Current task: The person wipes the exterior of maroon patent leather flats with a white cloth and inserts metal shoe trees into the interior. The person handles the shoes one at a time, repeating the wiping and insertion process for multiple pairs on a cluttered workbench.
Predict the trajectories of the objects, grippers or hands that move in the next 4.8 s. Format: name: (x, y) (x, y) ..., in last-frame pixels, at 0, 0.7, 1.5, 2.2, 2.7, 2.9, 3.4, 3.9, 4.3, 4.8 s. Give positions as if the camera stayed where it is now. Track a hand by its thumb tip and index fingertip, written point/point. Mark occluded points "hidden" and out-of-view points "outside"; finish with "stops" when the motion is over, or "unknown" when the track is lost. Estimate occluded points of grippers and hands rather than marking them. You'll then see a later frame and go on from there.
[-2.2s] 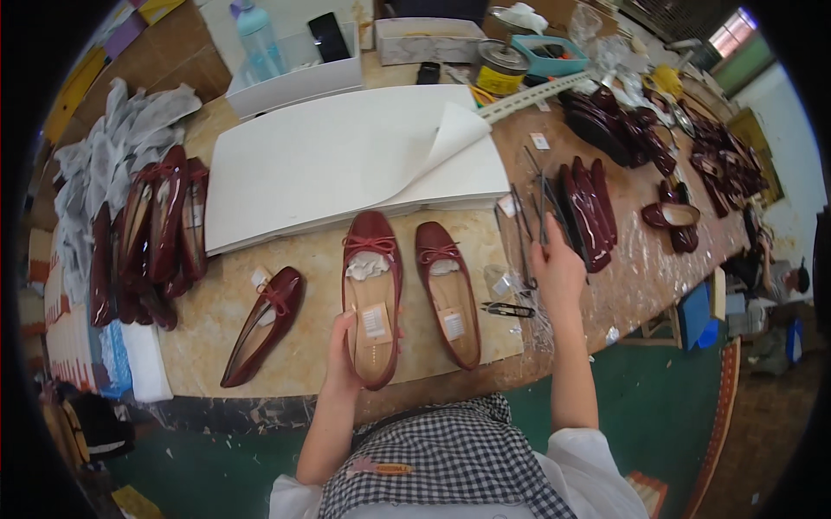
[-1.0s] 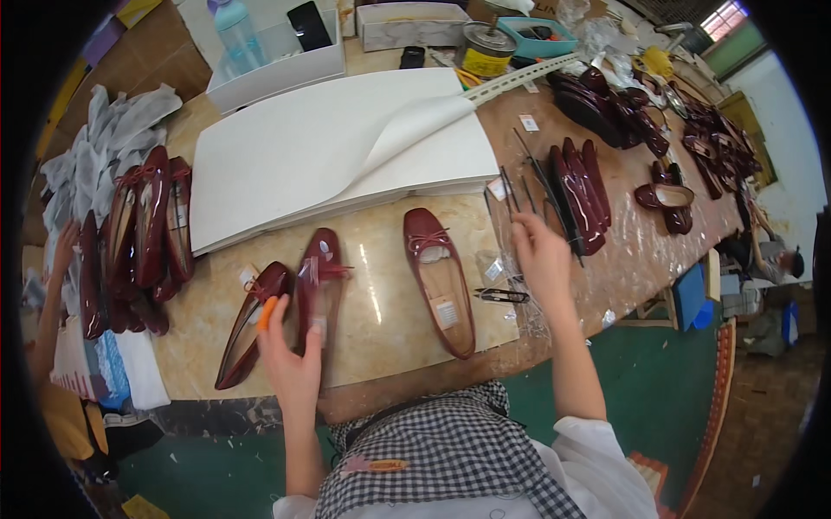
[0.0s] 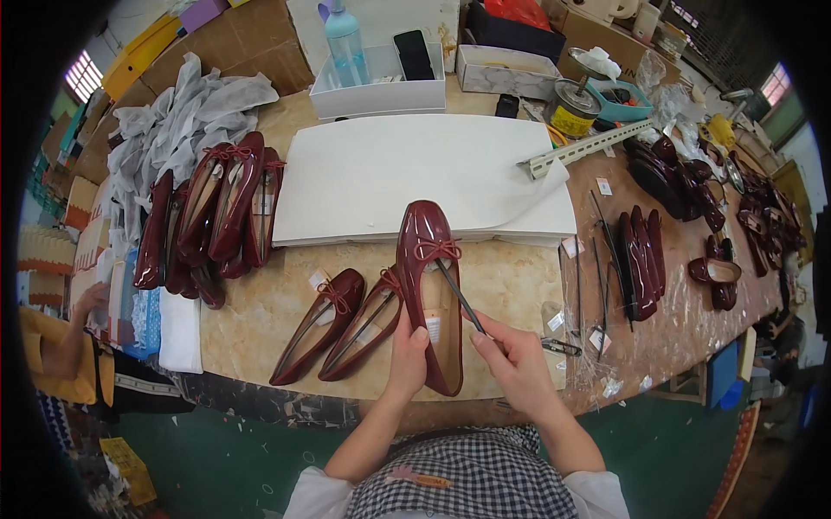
maroon patent flat: (364, 324) (380, 309) hidden hidden hidden hidden hidden hidden hidden hidden
maroon patent flat: (431, 296) (408, 350) hidden hidden hidden hidden hidden hidden hidden hidden
maroon patent flat: (656, 253) (656, 253) (673, 262) (416, 316) (385, 324) stops
maroon patent flat: (641, 259) (641, 259) (658, 265) (542, 272) (450, 316) stops
maroon patent flat: (627, 266) (627, 266) (649, 275) (524, 292) (501, 312) (515, 310) (515, 310) (502, 315) (497, 311) (496, 309)
white tissue paper sheet: (415, 175) (415, 175) (415, 175) (415, 175) (422, 172) (419, 177) (494, 397) (488, 316) (482, 297) (495, 294)
thin dark shoe support rod: (461, 298) (404, 354) hidden hidden hidden hidden hidden hidden hidden hidden
left hand: (422, 324)/(422, 292) (385, 356)/(374, 331) (204, 145)/(192, 137) (411, 345)/(398, 314) (427, 187)/(409, 137) (421, 177)/(411, 151) (472, 351)/(477, 336) (515, 410)/(498, 397) (516, 401)/(499, 393) (472, 243)/(460, 231)
right hand: (474, 338)/(470, 308) (527, 338)/(523, 313) (644, 299)/(659, 286) (498, 364)/(508, 356) (496, 384)/(506, 373) (514, 373)/(525, 341) (500, 367)/(503, 326) (503, 316)/(500, 304) (493, 292)/(505, 259) (537, 316)/(541, 286)

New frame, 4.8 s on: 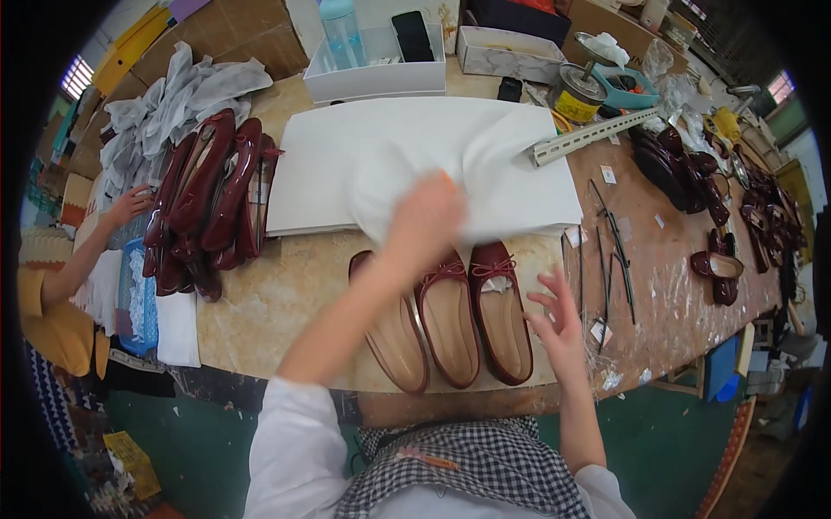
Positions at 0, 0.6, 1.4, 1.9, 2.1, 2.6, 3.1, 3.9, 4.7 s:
maroon patent flat: (391, 327) (391, 327) (391, 327) (391, 327) (391, 327) (391, 327) (377, 312) (368, 309) (384, 286)
maroon patent flat: (448, 320) (448, 320) (440, 296) stops
white tissue paper sheet: (428, 169) (448, 313) hidden hidden hidden hidden (444, 286) stops
white tissue paper sheet: hidden (412, 168) (412, 168) (466, 284) (464, 364) (382, 354) (370, 304) (360, 281) (392, 276)
thin dark shoe support rod: hidden hidden hidden hidden hidden hidden (614, 290) (594, 264) (412, 303)
left hand: (472, 232)/(460, 219) (423, 303)/(431, 288) (476, 294)/(452, 277) (494, 292)/(481, 288) (479, 364)/(467, 350) (407, 362)/(410, 344) (433, 375)/(422, 373) (341, 326)/(371, 310) (359, 337)/(385, 307)
right hand: (538, 308)/(543, 277) (456, 332)/(459, 277) (449, 280)/(448, 250) (525, 305)/(527, 271) (473, 351)/(471, 294) (412, 317)/(396, 294) (376, 290)/(373, 253) (582, 281)/(591, 269) (415, 329)/(419, 300)

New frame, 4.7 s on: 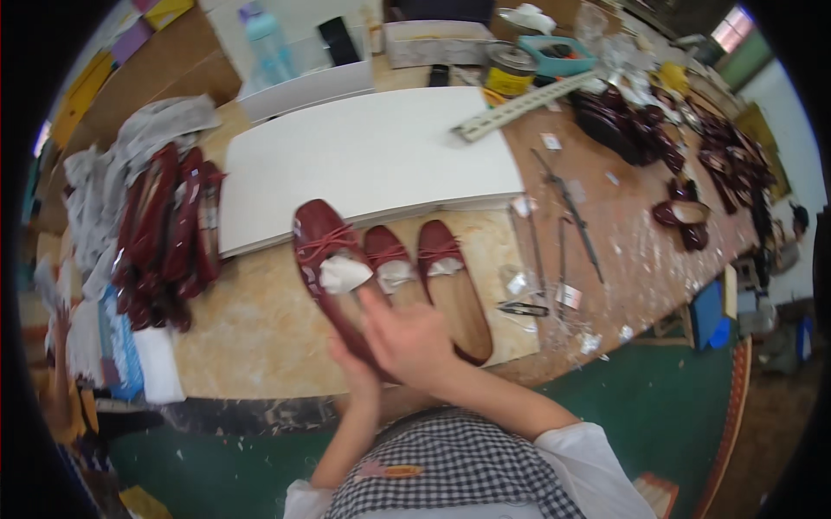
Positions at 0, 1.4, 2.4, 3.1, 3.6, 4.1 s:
maroon patent flat: (340, 285) (284, 323) (284, 323) (284, 323) (277, 331) hidden
maroon patent flat: (397, 279) (365, 287) (330, 314) (330, 314) (339, 298) hidden
maroon patent flat: (453, 291) (453, 291) (423, 309) (376, 292) (358, 353) hidden
white tissue paper sheet: (444, 267) (444, 267) (424, 274) hidden hidden hidden
white tissue paper sheet: (395, 274) (356, 266) hidden hidden hidden hidden
white tissue paper sheet: (344, 274) (276, 303) (276, 303) (276, 303) (273, 311) hidden
thin dark shoe support rod: (364, 296) (277, 340) (277, 340) (277, 340) (270, 359) hidden
thin dark shoe support rod: hidden (388, 285) (325, 318) (325, 318) (326, 302) hidden
thin dark shoe support rod: hidden (528, 250) (536, 229) (393, 272) (365, 353) hidden
left hand: (323, 339)/(347, 307) (362, 320)/(357, 290) (392, 315)/(425, 310) (382, 322)/(366, 284) (340, 344)/(325, 321) (110, 224)/(108, 219)
right hand: (369, 320)/(367, 291) (406, 321)/(401, 291) (549, 254)/(541, 256) (412, 313)/(406, 287) (490, 286)/(480, 268) (536, 317)/(531, 305)

